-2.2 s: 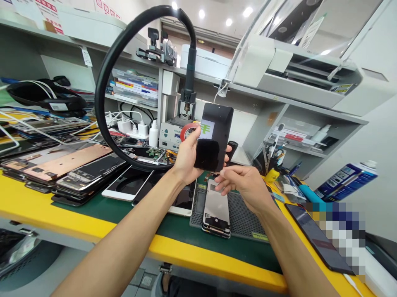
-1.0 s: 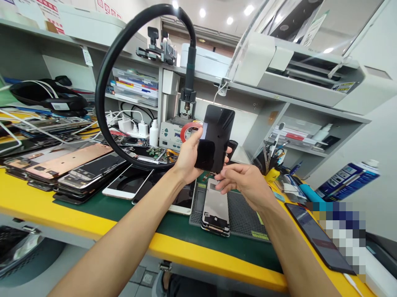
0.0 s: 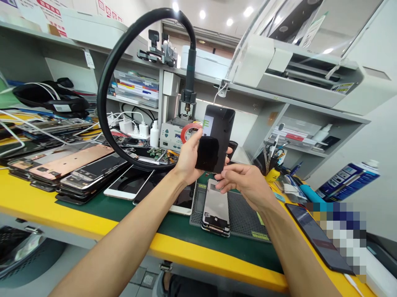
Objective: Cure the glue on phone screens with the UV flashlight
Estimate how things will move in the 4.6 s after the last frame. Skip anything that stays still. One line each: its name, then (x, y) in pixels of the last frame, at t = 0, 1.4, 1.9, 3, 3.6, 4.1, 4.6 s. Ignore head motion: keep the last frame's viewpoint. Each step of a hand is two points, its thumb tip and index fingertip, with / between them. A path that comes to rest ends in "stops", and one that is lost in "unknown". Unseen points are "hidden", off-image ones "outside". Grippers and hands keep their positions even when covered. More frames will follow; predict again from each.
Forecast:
black phone screen panel: (215, 139) (215, 139) (214, 135) (226, 135) (221, 138) (211, 135) (218, 136)
left hand: (203, 130)/(226, 137) (203, 130)/(226, 138) (201, 127)/(222, 134) (214, 142)/(230, 143) (208, 137)/(229, 144) (201, 132)/(223, 138) unknown
right hand: (220, 172)/(219, 174) (219, 171)/(219, 175) (222, 164)/(218, 166) (219, 164)/(218, 166) (221, 165)/(221, 169) (225, 162)/(223, 165) (221, 163)/(219, 165)

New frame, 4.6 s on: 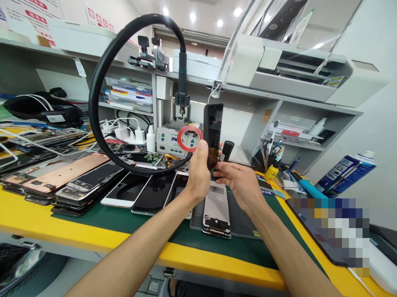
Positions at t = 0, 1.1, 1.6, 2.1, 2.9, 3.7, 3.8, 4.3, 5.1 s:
black phone screen panel: (213, 137) (218, 138) (216, 137) (207, 144) (209, 153) (208, 154) stops
right hand: (218, 164)/(217, 166) (220, 167)/(219, 168) (220, 167)/(219, 169) (224, 171)/(224, 166) (222, 181)/(218, 178) (220, 180)/(222, 182) (221, 180)/(221, 182) (220, 181)/(221, 181) (214, 181)/(216, 179)

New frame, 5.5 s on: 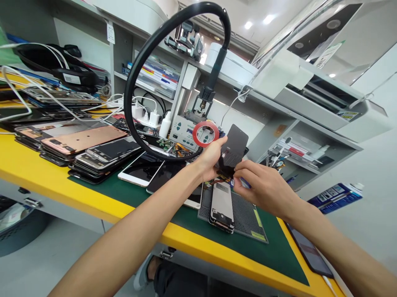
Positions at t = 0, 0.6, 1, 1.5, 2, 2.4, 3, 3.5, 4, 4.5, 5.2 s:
black phone screen panel: (233, 151) (240, 151) (240, 150) (241, 148) (242, 148) (242, 149) (239, 152) (238, 152) (241, 152) (245, 157) (231, 144)
left hand: (228, 138)/(242, 148) (233, 138)/(248, 150) (233, 137)/(250, 149) (234, 136)/(251, 147) (235, 137)/(254, 147) (235, 137)/(253, 149) (233, 141)/(250, 155) (232, 140)/(247, 150) (238, 140)/(248, 155) (244, 184)/(247, 169) (236, 166)/(243, 156)
right hand: (238, 178)/(238, 179) (244, 179)/(243, 182) (244, 179)/(244, 181) (246, 177)/(246, 180) (247, 177)/(246, 180) (247, 177)/(247, 180) (249, 172)/(246, 176) (238, 181)/(237, 174) (245, 176)/(241, 181) (245, 183)/(258, 189) (264, 165)/(266, 181)

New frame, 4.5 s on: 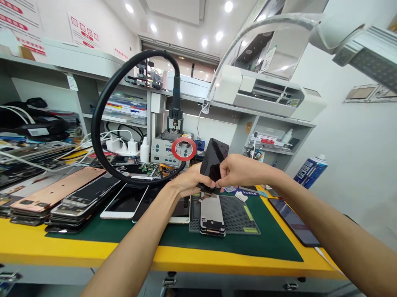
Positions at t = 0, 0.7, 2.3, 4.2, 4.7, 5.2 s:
black phone screen panel: (214, 163) (201, 155) (195, 150) (208, 150) (207, 151) (198, 146)
black UV flashlight: hidden (217, 166) (260, 168) hidden hidden (263, 168)
left hand: (217, 188)/(219, 172) (209, 173)/(214, 162) (203, 168)/(207, 152) (216, 176)/(224, 161) (217, 174)/(225, 161) (207, 161)/(212, 154)
right hand: (218, 186)/(231, 188) (233, 165)/(240, 178) (237, 167)/(246, 160) unknown

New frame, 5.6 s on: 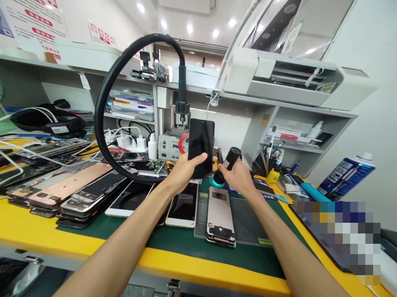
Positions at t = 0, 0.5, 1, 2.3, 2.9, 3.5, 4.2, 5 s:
black phone screen panel: (201, 148) (202, 150) (193, 146) (195, 149) (199, 148) (200, 150) (199, 149) (195, 149)
black UV flashlight: (227, 166) (224, 163) (221, 160) stops
left hand: (212, 152)/(217, 156) (208, 152)/(219, 159) (202, 148)/(211, 152) (200, 149)/(213, 152) (204, 151)/(215, 148) (205, 152)/(215, 150) (204, 151)/(219, 156) (199, 149)/(214, 155)
right hand: (221, 163)/(226, 159) (219, 167)/(223, 170) (202, 178)/(205, 175) (217, 168)/(209, 177) (204, 178)/(205, 181) (216, 171)/(219, 192) (212, 178)/(214, 194) (233, 166)/(228, 171)

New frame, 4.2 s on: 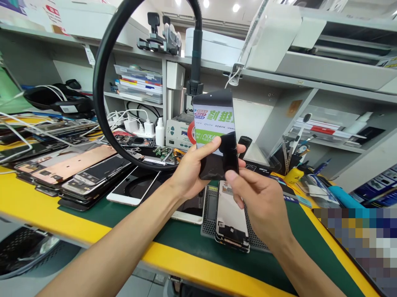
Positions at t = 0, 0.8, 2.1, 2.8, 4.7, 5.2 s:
black phone screen panel: (215, 134) (210, 134) (219, 134) (230, 141) (246, 148) (253, 149)
black UV flashlight: (243, 149) (243, 149) (243, 149) (243, 149) outside hidden
left hand: (221, 137)/(240, 145) (214, 134)/(233, 143) (218, 143)/(215, 138) (232, 174)/(241, 155) (249, 131)/(238, 136) (259, 131)/(249, 136)
right hand: (231, 172)/(230, 191) (257, 159)/(248, 165) (227, 167)/(225, 166) (244, 159)/(237, 161) unknown

